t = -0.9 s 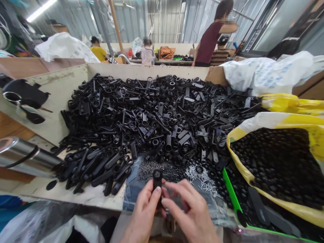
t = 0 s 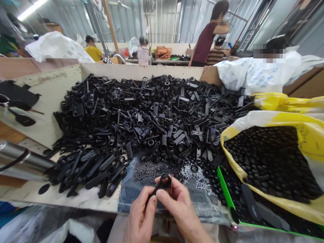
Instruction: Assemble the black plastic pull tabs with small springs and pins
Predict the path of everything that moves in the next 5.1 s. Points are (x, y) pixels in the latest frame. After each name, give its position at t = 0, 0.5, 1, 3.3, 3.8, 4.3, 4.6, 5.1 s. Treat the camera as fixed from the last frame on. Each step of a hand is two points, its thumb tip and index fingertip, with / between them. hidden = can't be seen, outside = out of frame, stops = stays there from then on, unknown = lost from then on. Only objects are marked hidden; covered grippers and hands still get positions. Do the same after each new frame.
black plastic pull tab: (160, 187) (166, 192) (170, 200) hidden hidden hidden hidden hidden
thin metal pick tool: (176, 184) (176, 184) (180, 191) hidden hidden (126, 152) (127, 149) hidden
left hand: (159, 197)/(160, 195) (162, 203)/(161, 204) (167, 215)/(164, 213) unknown
right hand: (157, 188)/(155, 185) (158, 196)/(159, 195) (163, 203)/(164, 209) (140, 195)/(123, 187) (135, 178)/(132, 175) (124, 152)/(130, 150) (128, 152)/(129, 155) (145, 188)/(148, 197)

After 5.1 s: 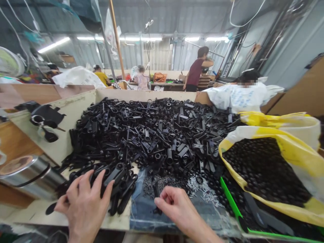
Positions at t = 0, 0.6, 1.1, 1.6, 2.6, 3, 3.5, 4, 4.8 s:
black plastic pull tab: (157, 202) (162, 210) (168, 217) (167, 220) (170, 242) (171, 233) (168, 236) (167, 235) (173, 206)
thin metal pick tool: hidden hidden hidden hidden hidden (193, 217) (186, 221) hidden hidden
black plastic ring insert: hidden hidden (193, 171) (174, 216) (177, 235) (175, 226) (171, 225) (171, 226) hidden
left hand: (104, 179)/(101, 172) (167, 195)/(166, 192) (167, 201)/(170, 198) (178, 219)/(175, 213) outside outside/(173, 224) (178, 235)/(179, 232) (173, 233)/(173, 230) (169, 210)/(173, 215)
right hand: (159, 199)/(162, 208) (181, 183)/(182, 190) (192, 173)/(189, 169) (179, 214)/(175, 212) (182, 234)/(174, 219) (177, 221)/(172, 219) (173, 218)/(167, 220) (175, 232)/(168, 214) (179, 196)/(180, 202)

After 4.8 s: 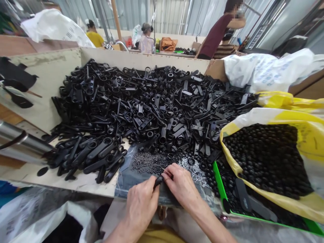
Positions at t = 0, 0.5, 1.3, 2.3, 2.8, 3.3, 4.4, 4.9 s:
black plastic pull tab: (158, 181) (163, 180) (141, 183) (151, 193) (152, 191) (149, 190) (146, 187) hidden
thin metal pick tool: hidden hidden (173, 183) (178, 191) hidden hidden hidden hidden
left hand: (153, 184)/(157, 188) (157, 182)/(160, 187) (154, 179)/(150, 192) (162, 199)/(161, 189) (156, 196)/(160, 190) (155, 191)/(159, 188) (146, 187)/(149, 181) unknown
right hand: (166, 173)/(165, 178) (172, 179)/(171, 184) (157, 183)/(157, 190) (165, 186)/(163, 186) (158, 189)/(155, 190) (159, 193)/(152, 194) (162, 198)/(150, 189) (179, 173)/(180, 177)

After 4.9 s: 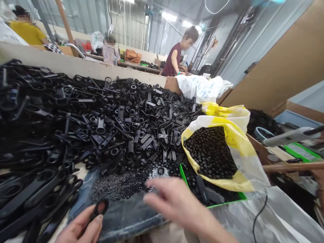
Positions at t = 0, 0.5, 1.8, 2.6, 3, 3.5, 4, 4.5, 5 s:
black plastic pull tab: hidden hidden (107, 209) (123, 215) (21, 202) hidden hidden hidden hidden
black plastic pull tab: hidden hidden hidden hidden hidden hidden (107, 188) (98, 208) (110, 211)
thin metal pick tool: hidden (149, 139) (136, 215) (137, 208) (136, 187) (137, 174) (138, 164) (139, 155) hidden
black plastic ring insert: hidden hidden hidden hidden hidden hidden hidden (139, 160) (120, 198)
right hand: (149, 192)/(150, 195) (146, 144)/(149, 144) (116, 220)/(120, 229) (116, 219)/(125, 222) (121, 203)/(123, 187) (121, 153)/(121, 154) (121, 187)/(123, 194) (141, 159)/(138, 158) (129, 200)/(118, 191)

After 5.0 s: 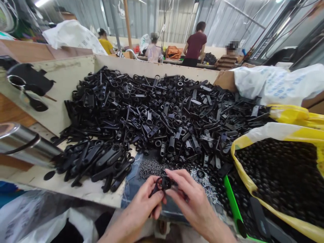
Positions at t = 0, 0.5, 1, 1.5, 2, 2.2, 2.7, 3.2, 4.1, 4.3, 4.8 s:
black plastic pull tab: (157, 189) (161, 205) (163, 214) (165, 219) (168, 222) (169, 225) (162, 205) (154, 219) (137, 180) (136, 185) (143, 183)
thin metal pick tool: hidden hidden hidden hidden hidden hidden hidden hidden (174, 191) (171, 187) (168, 187)
black plastic ring insert: (166, 182) (167, 200) (168, 212) (169, 214) (170, 219) (173, 223) (167, 201) (159, 203) hidden hidden hidden
left hand: (168, 189)/(165, 185) (166, 218)/(168, 193) (168, 233)/(175, 211) (174, 220)/(177, 225) (172, 225)/(180, 227) (172, 223)/(179, 224) (158, 211)/(167, 197) (166, 217)/(164, 200) (136, 182)/(139, 183) (135, 184)/(138, 186) (138, 185)/(143, 187)
right hand: (173, 187)/(165, 175) (172, 204)/(166, 195) (176, 213)/(167, 207) (180, 228)/(169, 209) (186, 239)/(174, 220) (183, 240)/(175, 203) (165, 204)/(159, 190) (164, 198)/(155, 196) (175, 189)/(171, 195) (173, 185)/(169, 190) (169, 185)/(166, 192)

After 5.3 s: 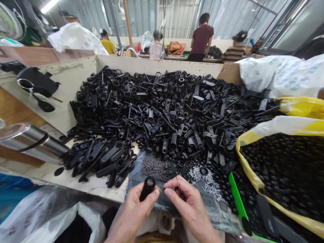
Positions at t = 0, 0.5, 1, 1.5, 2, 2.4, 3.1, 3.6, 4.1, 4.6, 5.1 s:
black plastic pull tab: (147, 189) (147, 192) (148, 195) (149, 193) (150, 196) (152, 195) (152, 203) (157, 209) (160, 199) (157, 199) (155, 198)
thin metal pick tool: (179, 188) (178, 192) (178, 194) (178, 193) (178, 199) (180, 203) hidden hidden hidden hidden hidden
left hand: (161, 187)/(158, 194) (161, 189)/(159, 197) (163, 193)/(160, 201) (161, 191)/(160, 199) (165, 196)/(161, 201) (163, 195)/(161, 203) (165, 195)/(154, 204) (164, 208)/(166, 204) (162, 208)/(161, 192) (161, 201)/(164, 207) (158, 198)/(162, 204)
right hand: (167, 188)/(165, 193) (165, 193)/(164, 199) (164, 198)/(165, 202) (166, 195)/(165, 201) (166, 198)/(164, 204) (167, 198)/(165, 203) (169, 200)/(166, 200) (171, 198)/(168, 199) (167, 199)/(166, 202) (168, 210)/(159, 202) (172, 210)/(161, 210)

